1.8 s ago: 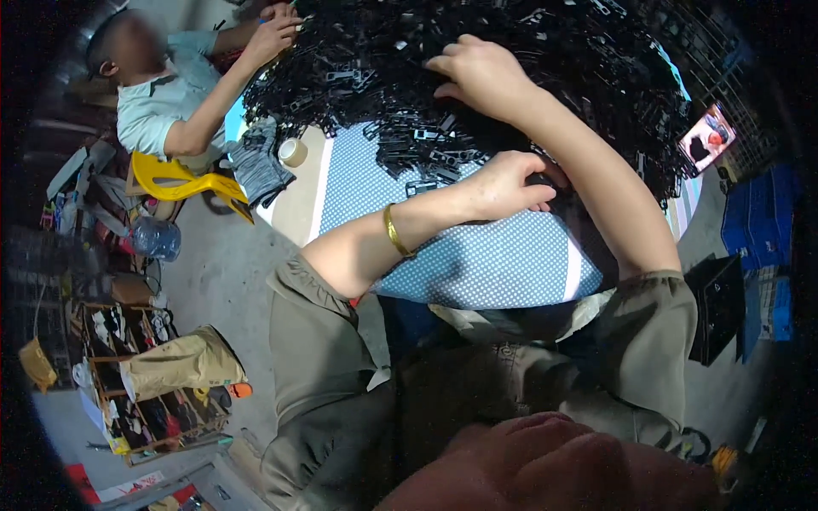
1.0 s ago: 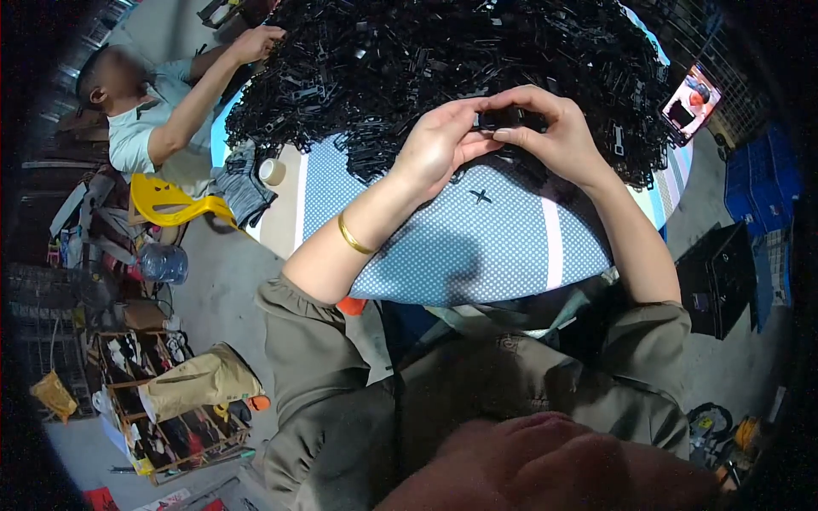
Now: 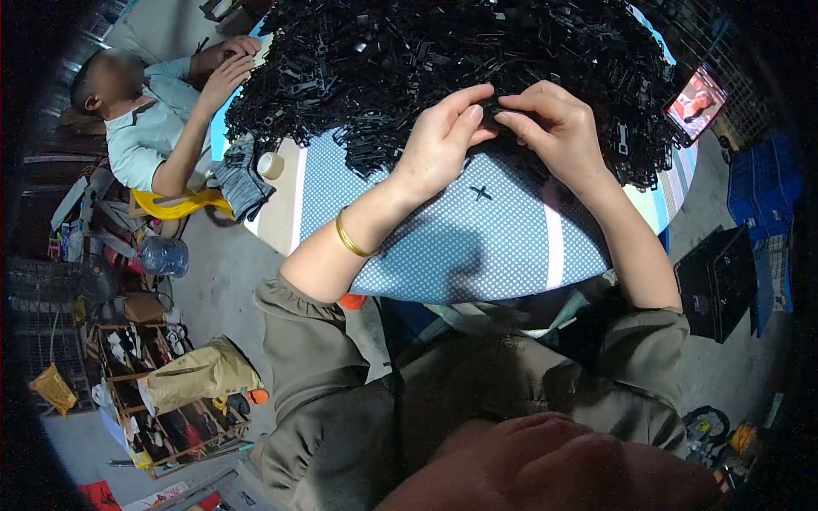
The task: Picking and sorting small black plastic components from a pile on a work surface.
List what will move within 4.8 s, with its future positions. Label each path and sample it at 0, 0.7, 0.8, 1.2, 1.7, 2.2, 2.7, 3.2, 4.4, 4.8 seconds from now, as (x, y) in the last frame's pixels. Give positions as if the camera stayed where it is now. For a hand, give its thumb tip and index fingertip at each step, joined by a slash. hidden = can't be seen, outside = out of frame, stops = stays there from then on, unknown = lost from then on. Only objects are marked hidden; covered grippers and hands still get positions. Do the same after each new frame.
black plastic buckle: hidden hidden hidden hidden hidden hidden (362, 45) (479, 102) (484, 113) (503, 127)
left hand: (478, 108)/(487, 91) (486, 115)/(496, 94) (488, 116)/(496, 93) (476, 105)/(482, 73) (549, 293)/(580, 281) (425, 69)/(422, 55) (373, 40)/(364, 31) (468, 102)/(481, 85) (486, 110)/(492, 91) (493, 118)/(503, 108)
right hand: (508, 115)/(505, 100) (509, 117)/(508, 97) (507, 119)/(505, 98) (513, 123)/(496, 98) (513, 140)/(513, 122) (513, 153)/(502, 136) (511, 151)/(517, 142) (531, 90)/(526, 76) (508, 123)/(506, 104) (448, 26)/(457, 19)

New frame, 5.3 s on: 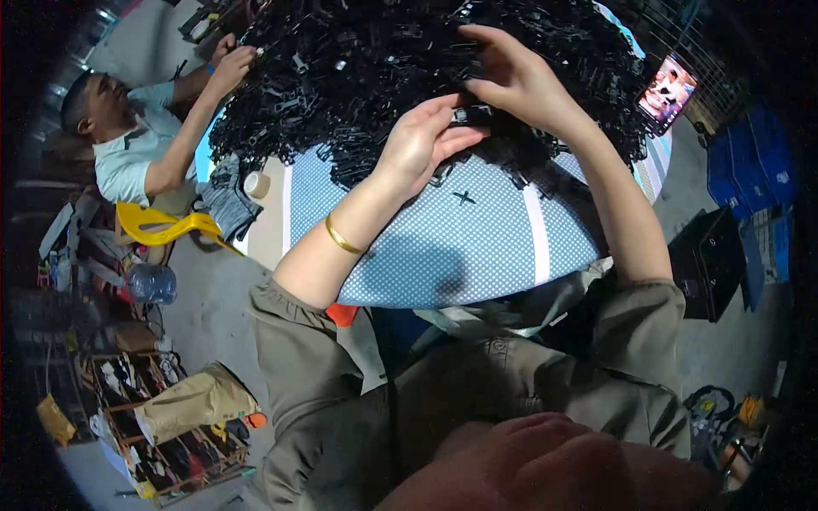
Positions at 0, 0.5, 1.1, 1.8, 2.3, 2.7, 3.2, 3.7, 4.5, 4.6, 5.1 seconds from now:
black plastic buckle: hidden hidden hidden hidden hidden (380, 23) (444, 95) (454, 108) (456, 126) (461, 133) (455, 118)
left hand: (448, 107)/(466, 99) (448, 108)/(466, 103) (464, 112)/(464, 94) (545, 269)/(554, 257) (434, 73)/(428, 66) (385, 30)/(363, 15) (449, 106)/(445, 80) (455, 122)/(451, 92) (460, 123)/(459, 101) (466, 129)/(465, 108) (448, 115)/(449, 101)
right hand: (477, 84)/(466, 46) (493, 131)/(477, 102) (488, 130)/(473, 101) (497, 120)/(511, 123) (491, 137)/(495, 125) (485, 115)/(490, 108) (490, 96)/(488, 97) (484, 108)/(490, 114) (488, 33)/(496, 21) outside (470, 8)/outside

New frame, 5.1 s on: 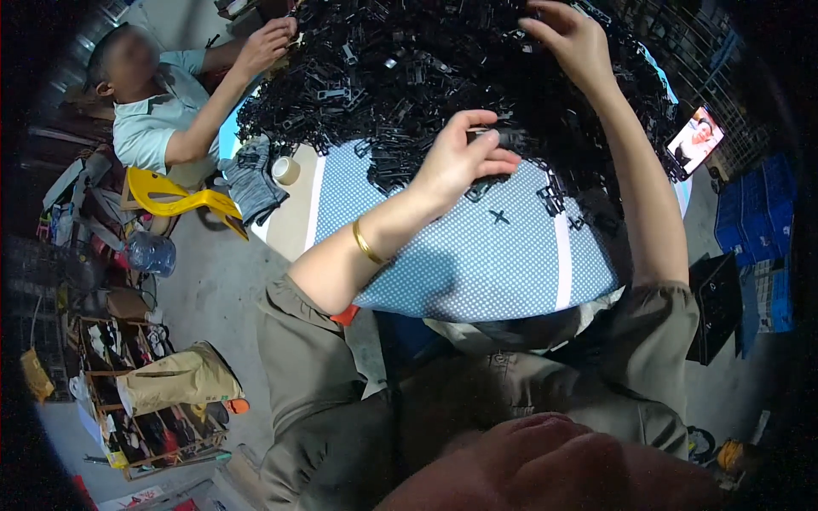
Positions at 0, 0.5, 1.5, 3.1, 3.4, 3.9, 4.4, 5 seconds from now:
black plastic buckle: (498, 137) (504, 132) (521, 128) hidden hidden hidden hidden hidden
left hand: (493, 133)/(493, 119) (482, 125)/(493, 110) (495, 133)/(499, 117) (547, 309)/(574, 304) (531, 329)/(563, 329) (544, 280)/(568, 270) (497, 131)/(492, 106) (506, 111)/(499, 95)
right hand: (528, 31)/(532, 14) (528, 145)/(524, 119) (531, 140)/(535, 112) (562, 79)/(574, 32) (522, 66)/(525, 42) (502, 113)/(501, 74) (565, 161)/(579, 149) (559, 124)/(550, 101)

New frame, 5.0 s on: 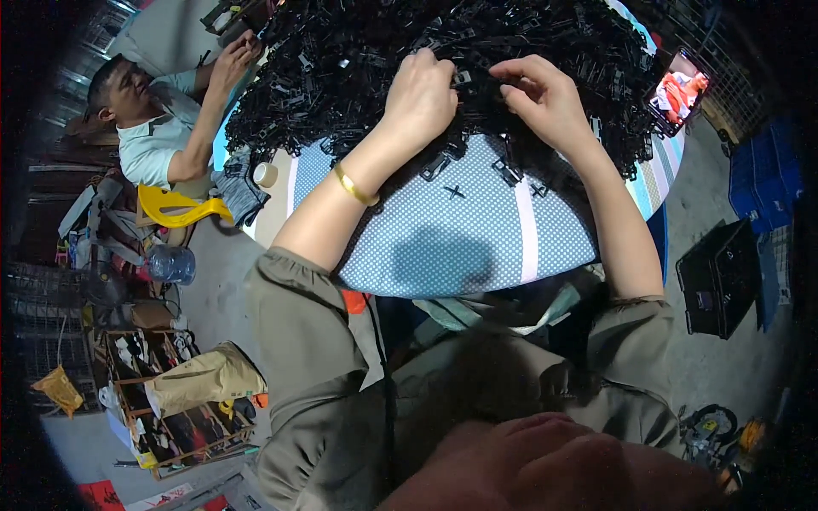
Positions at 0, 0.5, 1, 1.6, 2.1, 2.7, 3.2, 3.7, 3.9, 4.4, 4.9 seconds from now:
black plastic buckle: (460, 79) (440, 98) (454, 108) (454, 114) (453, 110) (465, 125) (455, 105) (462, 110) (462, 109) (452, 113) (527, 240)
small black plastic cap: hidden hidden hidden hidden hidden hidden (480, 56) (470, 98) (468, 99) hidden hidden
left hand: (454, 87)/(444, 73) (439, 91)/(445, 88) (434, 95)/(454, 93) (441, 105)/(455, 96) (443, 106)/(456, 91) (457, 117)/(465, 106) (434, 102)/(450, 91) (441, 109)/(455, 95) (446, 112)/(451, 95) (450, 113)/(449, 85) (514, 248)/(534, 229)
right hand: (506, 90)/(492, 69) (485, 109)/(482, 97) (479, 118)/(469, 106) (483, 125)/(464, 111) (476, 113)/(463, 96) (507, 14)/outside (489, 72)/(477, 34) (480, 93)/(489, 85) (478, 99)/(491, 94) (473, 110)/(473, 97) (508, 143)/(520, 133)

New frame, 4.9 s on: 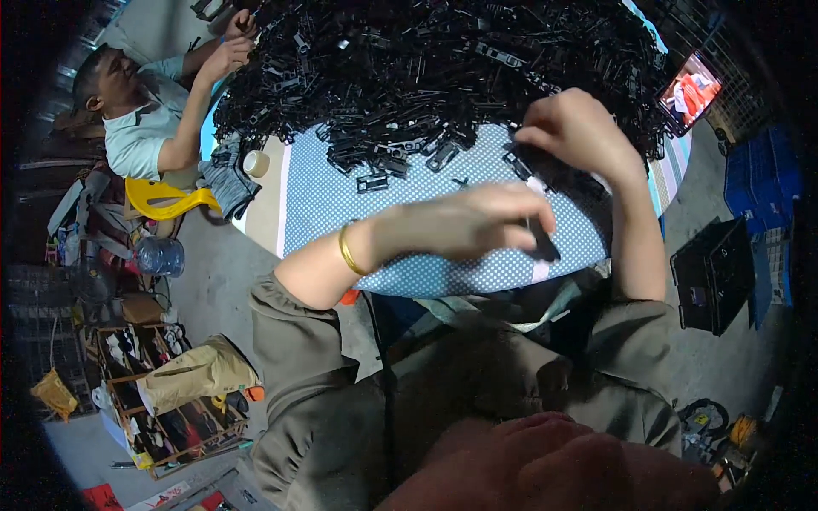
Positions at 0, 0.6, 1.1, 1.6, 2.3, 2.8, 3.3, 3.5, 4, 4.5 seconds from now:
black plastic slotted insert: (518, 164) (508, 126) (495, 87) (485, 94) hidden hidden hidden hidden hidden hidden
small black plastic cap: hidden hidden hidden hidden hidden hidden (488, 20) (469, 87) hidden hidden
left hand: (527, 247)/(548, 228) (447, 81)/(442, 65) (477, 112)/(472, 88) (471, 105)/(467, 70) (463, 96)/(469, 82) (449, 84)/(468, 77) (437, 81)/(455, 73) (445, 84)/(459, 73) (467, 99)/(468, 73) (459, 92)/(465, 63)
right hand: (521, 134)/(533, 124) (513, 157)/(517, 143) (513, 93)/(507, 73) (504, 102)/(501, 87) (490, 115)/(481, 97) (510, 57)/(507, 31) (507, 30)/(502, 15) (489, 91)/(482, 76) (486, 99)/(480, 83) (489, 107)/(485, 98)

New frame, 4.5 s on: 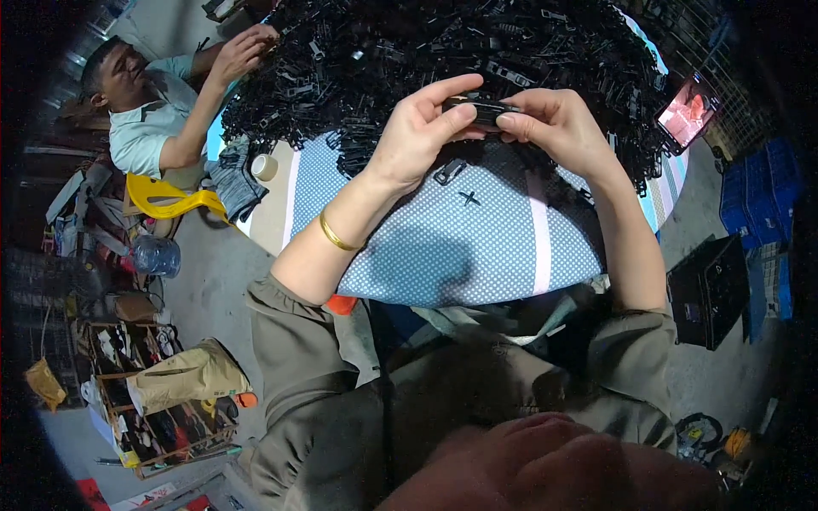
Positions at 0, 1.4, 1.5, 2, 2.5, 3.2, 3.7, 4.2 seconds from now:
black plastic buckle: hidden (434, 74) (437, 78) (466, 112) (475, 109) (475, 116) (481, 125) (464, 102)
left hand: (471, 109)/(476, 81) (428, 82)/(438, 79) (427, 80)/(433, 73) (442, 91)/(464, 98) (447, 97)/(470, 96) (463, 109)/(473, 97) (484, 126)/(485, 100) (440, 96)/(457, 87)
right hand: (499, 124)/(494, 116) (496, 115)/(487, 95) (497, 107)/(492, 87) (498, 109)/(491, 75) (483, 115)/(485, 89) (486, 125)/(478, 97) (510, 21)/(511, 10) (490, 72)/(486, 46)

